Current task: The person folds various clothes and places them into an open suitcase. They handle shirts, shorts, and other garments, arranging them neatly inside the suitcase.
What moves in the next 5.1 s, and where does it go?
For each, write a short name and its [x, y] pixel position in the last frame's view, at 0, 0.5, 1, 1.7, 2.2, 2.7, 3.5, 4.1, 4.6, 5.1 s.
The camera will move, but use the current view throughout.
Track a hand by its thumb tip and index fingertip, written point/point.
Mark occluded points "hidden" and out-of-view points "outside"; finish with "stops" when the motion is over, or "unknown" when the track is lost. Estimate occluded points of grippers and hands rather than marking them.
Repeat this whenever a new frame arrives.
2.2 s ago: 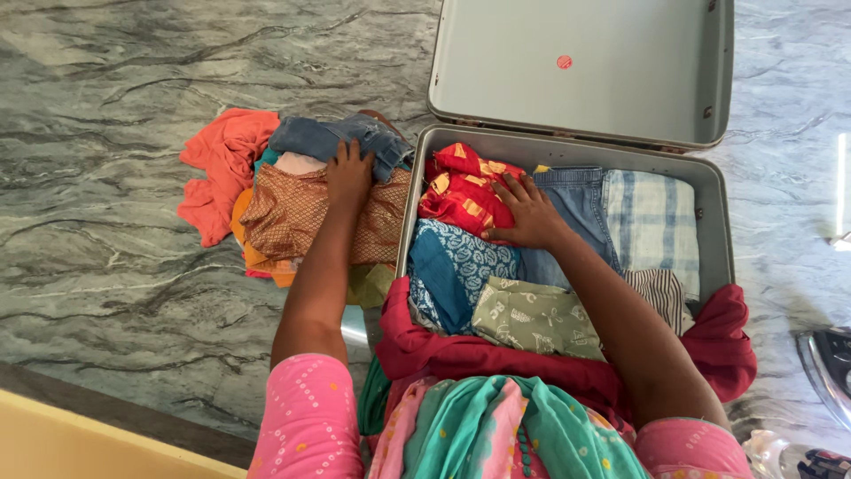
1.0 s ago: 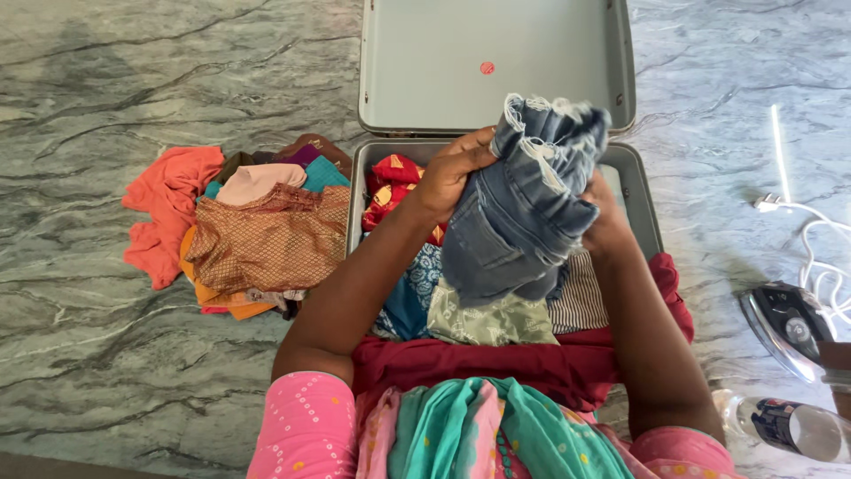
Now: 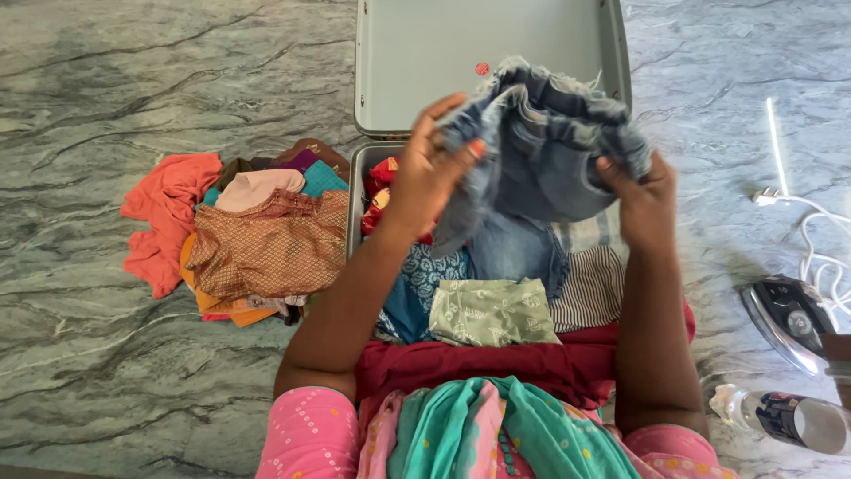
blue denim shorts: [539, 157] [516, 185] [548, 188] [575, 156] [548, 210] stops
left hand: [476, 155]/[458, 105] [534, 208]/[530, 132] [518, 218]/[486, 125] [481, 163]/[460, 111] [522, 228]/[516, 170] [519, 251]/[519, 192] stops
right hand: [599, 163]/[603, 147] [540, 210]/[539, 173] [599, 178]/[584, 154] [651, 179]/[700, 131] [583, 207]/[610, 178] [533, 217]/[564, 173] stops

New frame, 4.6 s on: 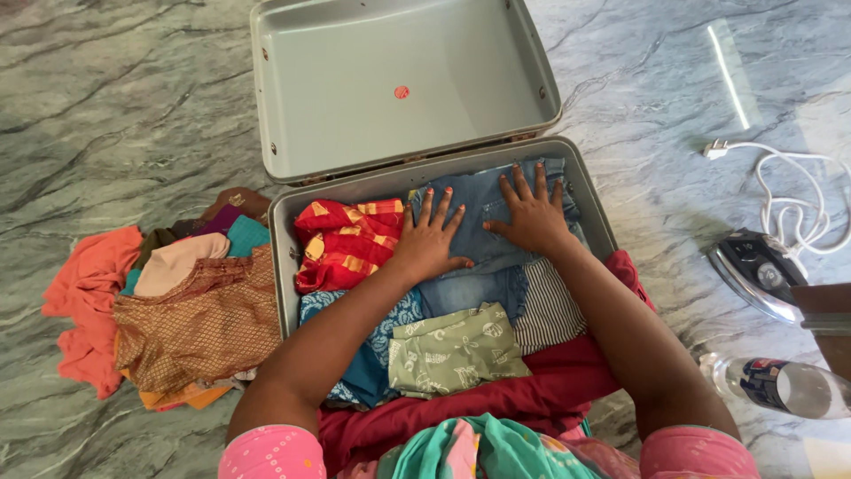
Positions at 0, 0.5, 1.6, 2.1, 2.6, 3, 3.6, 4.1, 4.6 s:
orange-gold brocade blouse: [197, 322] [197, 322] [197, 322] [197, 322] [197, 322] [197, 322] [197, 322] [215, 316] [131, 202]
left hand: [473, 267]/[461, 206] [472, 268]/[461, 206] [470, 263]/[460, 205] [451, 263]/[444, 210] [216, 213]/[213, 182] [257, 246]/[229, 231] [271, 258]/[250, 231] [219, 278]/[216, 256] [172, 207]/[159, 201]
right hand: [484, 226]/[505, 175] [485, 226]/[505, 176] [486, 222]/[504, 172] [487, 223]/[503, 177] [365, 267]/[364, 214] [351, 261]/[352, 217] [355, 260]/[356, 221] [361, 257]/[359, 223] [405, 248]/[400, 203]

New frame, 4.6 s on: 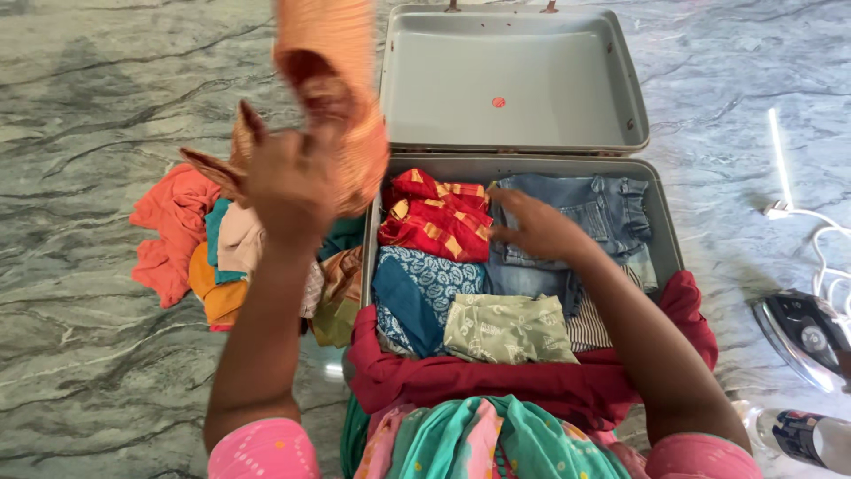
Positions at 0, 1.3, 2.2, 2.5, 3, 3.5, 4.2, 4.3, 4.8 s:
orange-gold brocade blouse: [326, 120] [513, 200] [504, 249] [511, 243] [568, 262] [582, 264] [649, 243] [640, 241] [641, 252]
left hand: [327, 143]/[322, 134] [508, 241]/[505, 176] [533, 365]/[556, 366] [532, 351]/[543, 343] [564, 259]/[569, 226] [588, 254]/[579, 180] [510, 275]/[511, 251] [511, 279]/[510, 255] [473, 269]/[486, 245]
right hand: [491, 234]/[494, 193] [581, 238]/[568, 224] [579, 181]/[588, 168] [587, 177]/[585, 167] [625, 234]/[623, 202] [611, 255]/[606, 214] [737, 217]/[729, 202] [740, 214]/[735, 194] [793, 200]/[777, 188]

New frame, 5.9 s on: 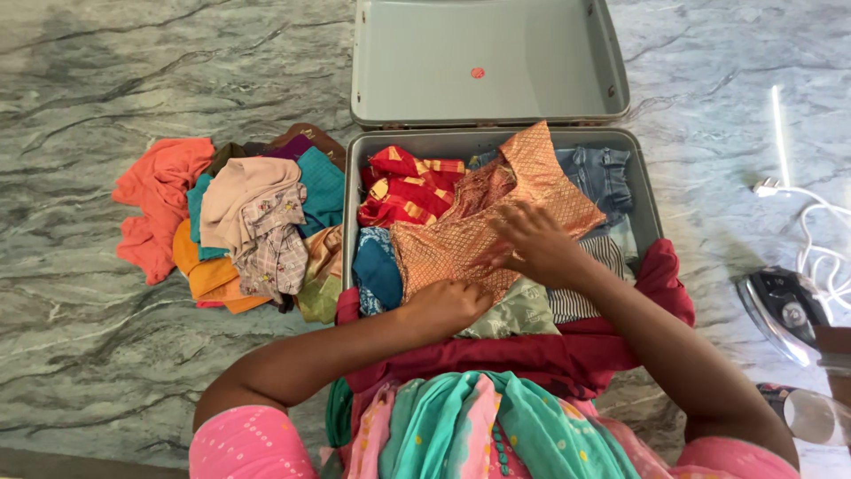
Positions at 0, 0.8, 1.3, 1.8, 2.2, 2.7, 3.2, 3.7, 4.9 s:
orange-gold brocade blouse: [489, 224] [498, 222] [534, 213] [534, 205] [528, 196] [536, 186] [555, 182] [691, 149] [586, 276]
left hand: [469, 312]/[478, 297] [441, 305]/[446, 292] [563, 169]/[589, 141] [546, 188]/[560, 171] [496, 226]/[520, 184] [490, 200]/[512, 166] [506, 197]/[498, 136] [505, 178]/[490, 115] [575, 327]/[579, 253]
right hand: [497, 262]/[495, 220] [478, 279]/[470, 232] [588, 167]/[555, 178] [565, 198]/[560, 196] [548, 191]/[565, 166] [484, 243]/[512, 195] [581, 177]/[569, 177] [750, 150]/[739, 136] [603, 304]/[606, 249]

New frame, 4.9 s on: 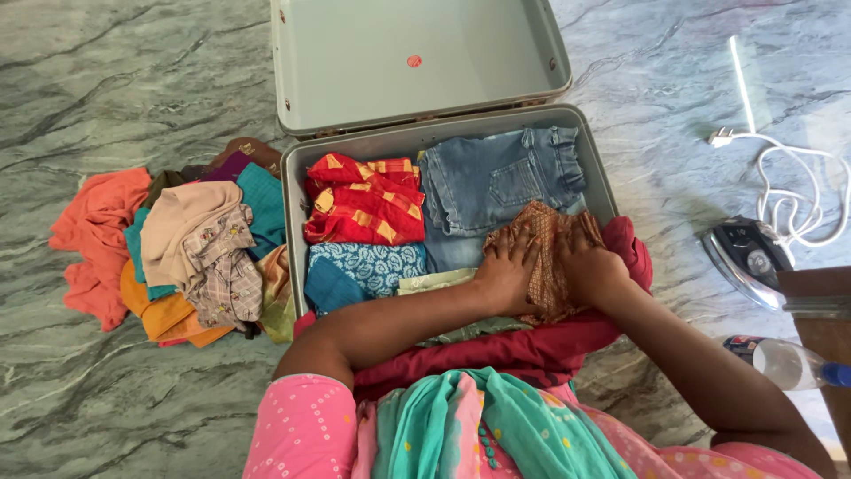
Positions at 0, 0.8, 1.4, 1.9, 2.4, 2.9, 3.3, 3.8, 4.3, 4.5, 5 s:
orange-gold brocade blouse: [545, 259] [551, 253] [561, 253] stops
pale pink shirt: [186, 222] [186, 222] [186, 222] [186, 222] [175, 221] [165, 223] [220, 123] [527, 211] [523, 223] [553, 222] [517, 203]
left hand: [541, 312]/[535, 237] [482, 317]/[488, 251] [461, 291]/[460, 235] [416, 252]/[419, 232] [223, 212]/[217, 202] [182, 184]/[183, 187] [189, 159]/[195, 132] [445, 263]/[452, 238] [480, 291]/[477, 237] [449, 291]/[452, 246] [378, 221]/[379, 203]
right hand: [565, 285]/[561, 229] [515, 292]/[504, 239] [475, 267]/[466, 219] [416, 250]/[408, 198] [416, 257]/[412, 205] [417, 253]/[410, 206] [430, 209]/[419, 199] [563, 136]/[532, 113] [544, 152]/[515, 127] [590, 132]/[565, 104] [618, 112]/[600, 87]

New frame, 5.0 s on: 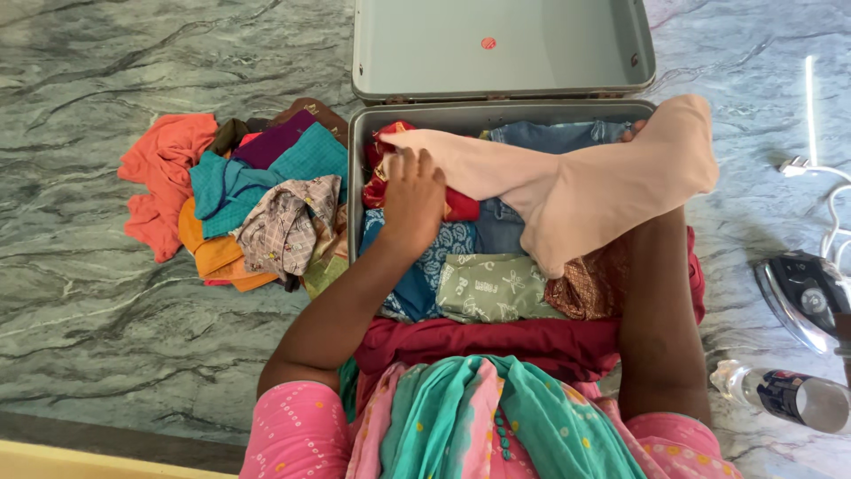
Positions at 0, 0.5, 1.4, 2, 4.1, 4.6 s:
pale pink shirt: [585, 186] [578, 179] [501, 178] [501, 178] [542, 73] [523, 181]
left hand: [436, 189]/[439, 171] [531, 273]/[538, 236] [497, 196]/[492, 146] [496, 190]/[500, 169] unknown
right hand: [707, 107]/[691, 79] [689, 105]/[675, 79] [516, 220]/[518, 165] [510, 201]/[507, 170] [790, 6]/outside [728, 114]/[730, 109]

